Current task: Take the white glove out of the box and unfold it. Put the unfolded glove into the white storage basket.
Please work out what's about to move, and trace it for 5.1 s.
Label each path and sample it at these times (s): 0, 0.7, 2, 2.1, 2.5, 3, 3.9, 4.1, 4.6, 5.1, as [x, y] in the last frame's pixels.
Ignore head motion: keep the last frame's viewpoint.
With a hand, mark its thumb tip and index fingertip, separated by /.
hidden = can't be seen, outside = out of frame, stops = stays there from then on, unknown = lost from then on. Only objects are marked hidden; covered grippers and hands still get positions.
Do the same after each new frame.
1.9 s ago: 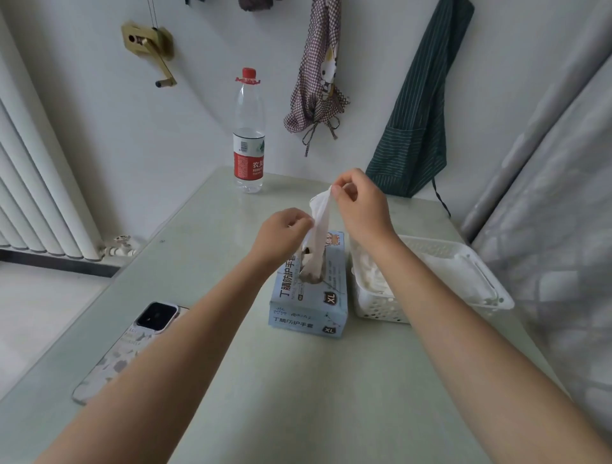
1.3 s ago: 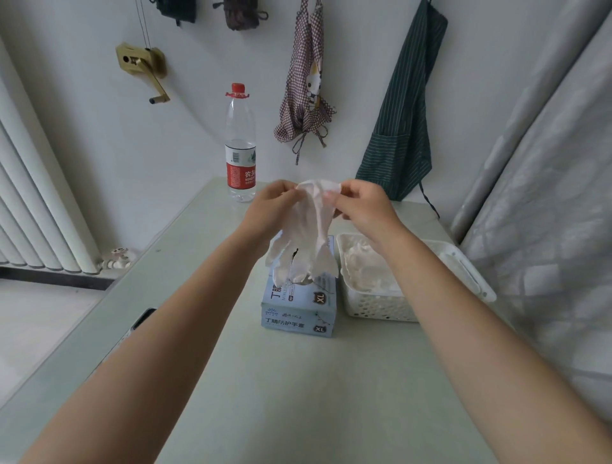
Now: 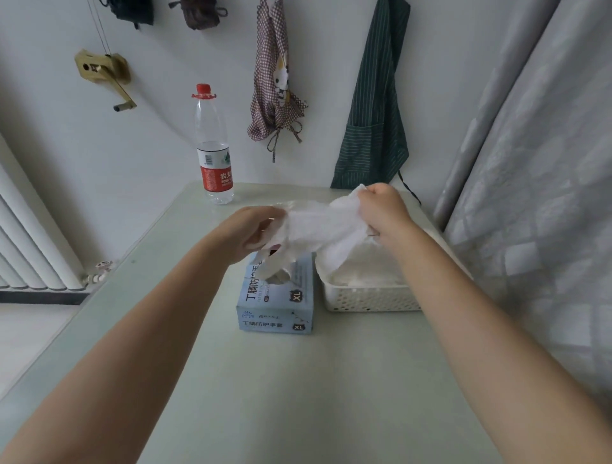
white disposable glove: [318, 228] [373, 259] [374, 257] [376, 257] [371, 258] [394, 261] [406, 260] stops
left hand: [282, 215]/[268, 228] [335, 236]/[334, 245] [375, 228]/[356, 235] [376, 235]/[355, 237] [348, 235]/[342, 237] [399, 282]/[390, 247] [263, 250]/[268, 250] [265, 250]/[267, 251] [274, 229]/[278, 210] [295, 214]/[291, 218]
right hand: [365, 192]/[360, 201] [435, 232]/[433, 240] [434, 232]/[434, 233] [440, 235]/[439, 233] [446, 247]/[440, 231] [446, 243]/[441, 230] [281, 251]/[289, 249] [283, 244]/[282, 249] [307, 198]/[306, 199] [313, 220]/[309, 216]

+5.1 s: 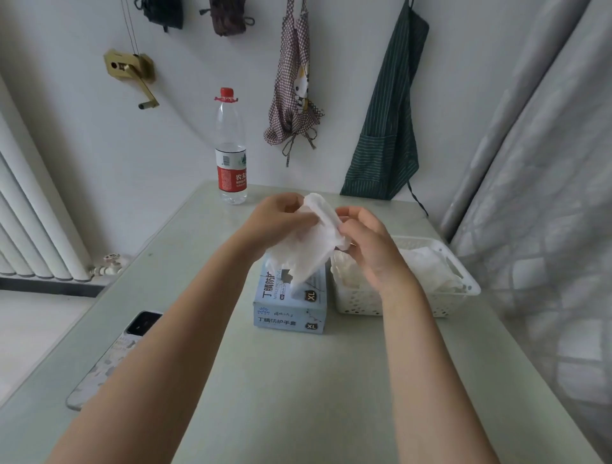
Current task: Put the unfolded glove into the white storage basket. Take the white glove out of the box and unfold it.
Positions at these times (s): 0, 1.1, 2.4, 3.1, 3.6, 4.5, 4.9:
white disposable glove: [308, 239] [334, 293] [395, 258] [378, 263] stops
white disposable glove: hidden hidden hidden hidden hidden [312, 231] [297, 235]
left hand: [316, 216]/[311, 219] [299, 268]/[302, 264] [358, 240]/[358, 228] [356, 226]/[355, 229] [272, 248]/[277, 247] [304, 202]/[310, 205] [294, 183]/[293, 195]
right hand: [335, 222]/[329, 219] [365, 237]/[369, 238] [438, 235]/[442, 238] [438, 232]/[439, 227] [298, 262]/[295, 263] [325, 185]/[321, 186] [338, 199]/[341, 201]

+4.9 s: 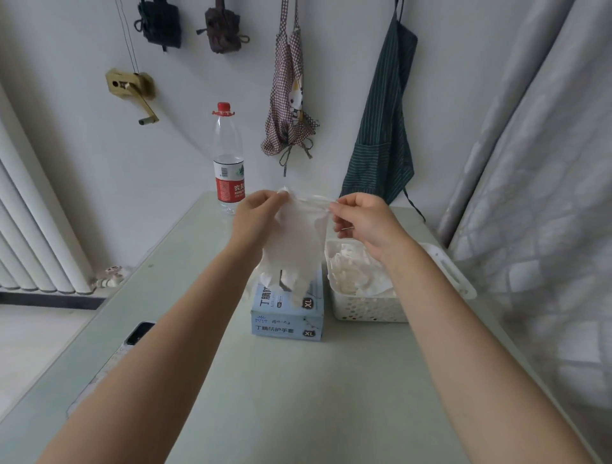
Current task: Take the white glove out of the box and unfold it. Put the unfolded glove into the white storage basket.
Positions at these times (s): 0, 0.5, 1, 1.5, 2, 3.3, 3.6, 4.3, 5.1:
white disposable glove: [292, 244] [293, 242] [291, 248] [307, 250] [312, 260] [361, 243] [383, 274] [378, 275] [404, 273]
left hand: [287, 194]/[286, 205] [291, 194]/[295, 195] [286, 194]/[289, 197] [304, 196]/[308, 202] [322, 205]/[315, 213] [348, 228]/[345, 231] [378, 241]/[371, 225] [378, 243]/[399, 238] [278, 239]/[289, 238]
right hand: [330, 207]/[334, 209] [331, 214]/[328, 207] [331, 211]/[330, 221] [329, 201]/[343, 213] [316, 208]/[322, 215] [412, 214]/[416, 228] [435, 240]/[438, 250] [437, 252]/[437, 250] [337, 232]/[334, 236]

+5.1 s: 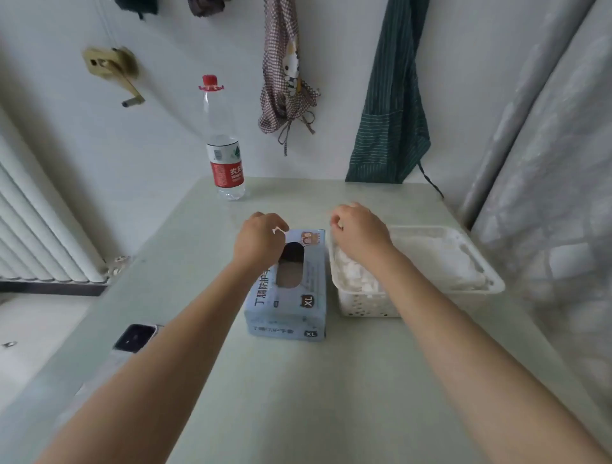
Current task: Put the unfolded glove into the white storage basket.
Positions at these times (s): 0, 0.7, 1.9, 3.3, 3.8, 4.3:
white disposable glove: hidden hidden [298, 221] [310, 248] [350, 244] [329, 238]
left hand: [273, 230]/[286, 228] [260, 253]/[269, 247] [288, 265]/[280, 243] [335, 212]/[317, 207] [325, 256]/[301, 259] [318, 231]/[308, 243]
right hand: [340, 219]/[337, 224] [292, 259]/[293, 266] [332, 166]/[327, 171] [329, 185]/[337, 193] [335, 162]/[357, 179] [350, 144]/[359, 160]

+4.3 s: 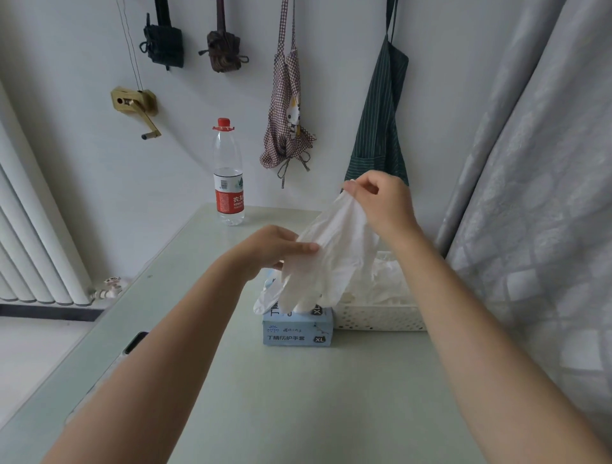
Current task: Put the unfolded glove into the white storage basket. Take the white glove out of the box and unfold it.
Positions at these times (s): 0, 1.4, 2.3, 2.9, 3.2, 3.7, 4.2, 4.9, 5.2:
white disposable glove: [327, 254] [371, 279] stops
white disposable glove: hidden hidden [305, 246] [307, 227] [313, 230] [329, 238] [320, 237] [336, 255] [346, 241]
white disposable glove: [270, 295] [270, 295] [282, 285] stops
left hand: [318, 248]/[309, 258] [371, 245]/[357, 244] [287, 259]/[290, 260] [298, 222]/[305, 224] [303, 219]/[311, 233] [321, 217]/[319, 220] [290, 231]/[292, 208] [329, 225]/[322, 226] [314, 245]/[311, 249]
right hand: [345, 181]/[352, 193] [421, 249]/[426, 246] [319, 228]/[318, 235] [335, 208]/[328, 211] [323, 220]/[327, 228] [320, 203]/[325, 209] [335, 203]/[338, 206] [353, 175]/[351, 178] [369, 183]/[368, 185]

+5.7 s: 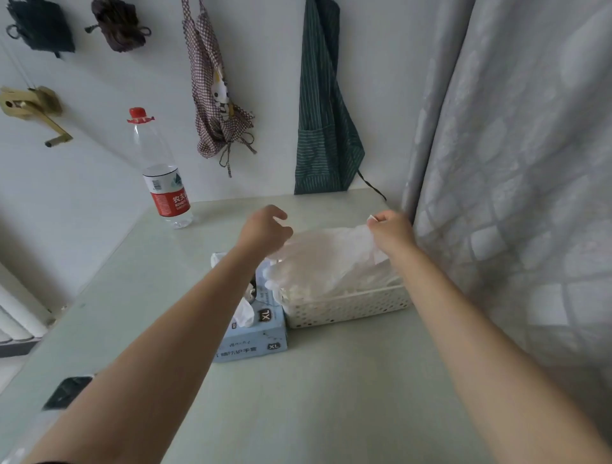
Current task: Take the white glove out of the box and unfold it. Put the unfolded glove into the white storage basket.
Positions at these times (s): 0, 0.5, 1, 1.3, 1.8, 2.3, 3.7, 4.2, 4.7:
white disposable glove: [325, 260] [372, 259] [370, 263] [301, 282] stops
white disposable glove: [241, 304] [241, 304] [241, 304] [241, 304] [223, 283] [226, 272] [234, 248] [254, 243] [263, 233]
left hand: [291, 229]/[287, 219] [368, 281]/[348, 248] [354, 282]/[341, 245] [278, 238]/[273, 227] [221, 263]/[221, 269] [223, 236]/[228, 237] [220, 243]/[213, 208] [249, 212]/[240, 218] [253, 207]/[249, 221]
right hand: [371, 219]/[373, 234] [390, 227]/[391, 224] [400, 242]/[394, 229] [321, 219]/[324, 219] [240, 251]/[240, 255] [242, 243]/[246, 242] [252, 187]/[267, 206] [253, 152]/[254, 165] [301, 180]/[297, 188]

